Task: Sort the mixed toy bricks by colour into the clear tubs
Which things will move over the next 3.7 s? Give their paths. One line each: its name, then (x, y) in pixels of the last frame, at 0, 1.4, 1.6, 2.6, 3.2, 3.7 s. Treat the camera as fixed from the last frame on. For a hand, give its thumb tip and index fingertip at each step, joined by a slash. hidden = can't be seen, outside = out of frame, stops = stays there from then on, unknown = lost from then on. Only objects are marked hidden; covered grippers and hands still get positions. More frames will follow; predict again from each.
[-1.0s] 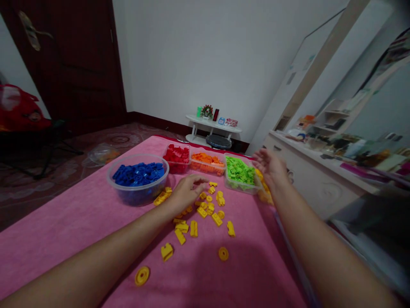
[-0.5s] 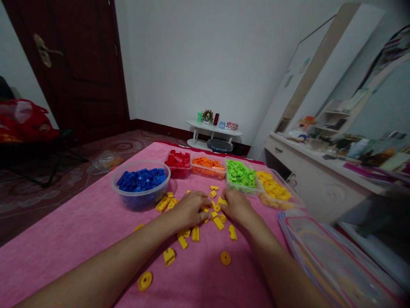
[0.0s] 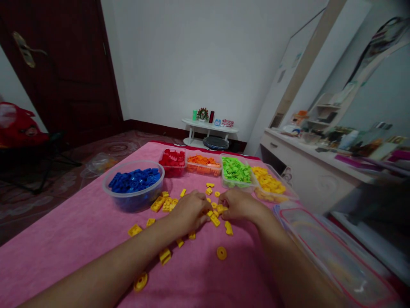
handful of yellow bricks: (214, 209) (214, 192) (210, 196) hidden (261, 172) (264, 177)
left hand: (210, 217)/(212, 212) (199, 188)/(199, 186) (207, 188)/(207, 179) (209, 208)/(214, 206) (209, 208)/(214, 210) (208, 209)/(214, 211)
right hand: (226, 216)/(222, 209) (216, 174)/(207, 180) (214, 173)/(200, 185) (276, 163)/(277, 172) (256, 170)/(254, 165) (261, 170)/(259, 173)

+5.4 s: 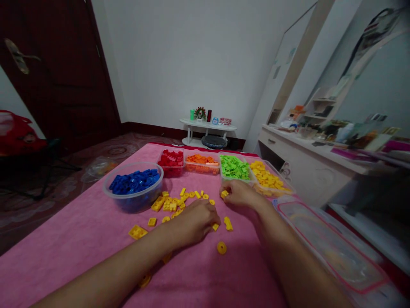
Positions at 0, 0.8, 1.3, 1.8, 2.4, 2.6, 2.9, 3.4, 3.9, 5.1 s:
handful of yellow bricks: (222, 197) (203, 183) (239, 173) (254, 169) hidden hidden hidden hidden hidden hidden
handful of yellow bricks: hidden hidden hidden hidden hidden hidden hidden hidden (189, 196) (209, 196)
right hand: (228, 198)/(223, 198) (204, 183)/(202, 176) (241, 163)/(238, 167) (248, 156)/(246, 155) (152, 220)/(146, 219) (159, 217)/(161, 215) (173, 203)/(169, 202) (135, 235)/(143, 224) (169, 222)/(168, 212) (217, 198)/(212, 193)

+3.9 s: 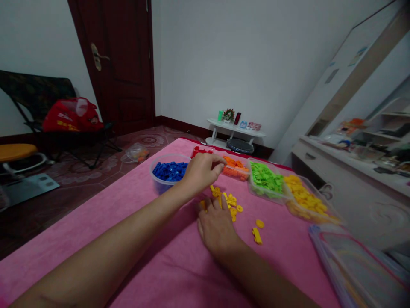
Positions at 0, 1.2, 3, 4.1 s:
handful of yellow bricks: (220, 196) (240, 202) (292, 186) hidden
handful of yellow bricks: hidden hidden (248, 206) (256, 212)
left hand: (221, 166)/(228, 165) (237, 214)/(239, 210) (226, 195)/(233, 189) (233, 198)/(233, 199)
right hand: (199, 216)/(198, 207) (248, 205)/(243, 199) (290, 164)/(291, 161) (262, 221)/(257, 218)

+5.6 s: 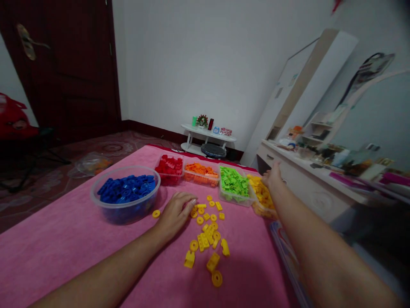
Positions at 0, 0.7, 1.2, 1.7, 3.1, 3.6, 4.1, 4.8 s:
handful of yellow bricks: (202, 211) (202, 211) (192, 215) (199, 214) (289, 195) hidden hidden hidden
left hand: (196, 200)/(199, 201) (181, 209)/(182, 207) (177, 213)/(178, 212) (186, 218)/(190, 218) (202, 212)/(209, 212) (196, 265)/(197, 242) (193, 226)/(195, 224) (200, 246)/(204, 247)
right hand: (279, 159)/(261, 162) (196, 203)/(192, 198) (192, 220)/(193, 203) (201, 215)/(197, 211) (298, 179)/(284, 182) (218, 218)/(215, 216) (222, 226)/(214, 222) (217, 228)/(212, 226)

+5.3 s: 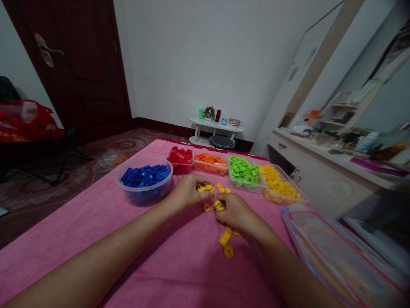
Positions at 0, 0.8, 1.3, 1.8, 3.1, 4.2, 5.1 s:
handful of yellow bricks: (211, 196) (217, 203) (272, 175) (271, 176) hidden hidden hidden
handful of yellow bricks: hidden hidden (218, 201) (218, 201) (215, 182) (220, 189) (269, 174)
left hand: (210, 192)/(213, 188) (228, 199)/(233, 194) (209, 189)/(214, 189) (210, 199)/(215, 200) (185, 196)/(184, 197) (188, 204)/(189, 207) (199, 194)/(199, 192)
right hand: (219, 212)/(218, 211) (219, 188)/(209, 191) (273, 165)/(265, 170) unknown

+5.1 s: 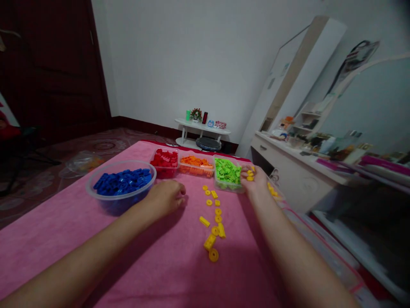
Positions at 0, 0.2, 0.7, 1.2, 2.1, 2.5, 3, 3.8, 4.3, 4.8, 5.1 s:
handful of yellow bricks: (250, 175) (259, 174) hidden hidden hidden hidden hidden hidden hidden hidden hidden
handful of yellow bricks: (218, 214) (218, 214) (218, 214) (218, 214) (218, 214) (218, 212) (215, 203) (206, 186) (204, 204) (258, 174) hidden
left hand: (183, 198)/(183, 196) (179, 210)/(177, 206) (175, 210)/(177, 207) (175, 208)/(177, 208) (223, 237)/(216, 224) (217, 242)/(220, 235) (198, 209)/(204, 200) (187, 198)/(187, 198) (202, 194)/(206, 186) (193, 190)/(197, 187) (196, 210)/(199, 194)
right hand: (252, 163)/(244, 163) (273, 155)/(257, 161) (250, 156)/(244, 167) (245, 155)/(243, 165) (218, 204)/(213, 202) (220, 204)/(215, 203) (217, 208)/(212, 207) (200, 187)/(201, 185) (202, 183)/(194, 189) (271, 152)/(254, 161) (223, 169)/(218, 171)

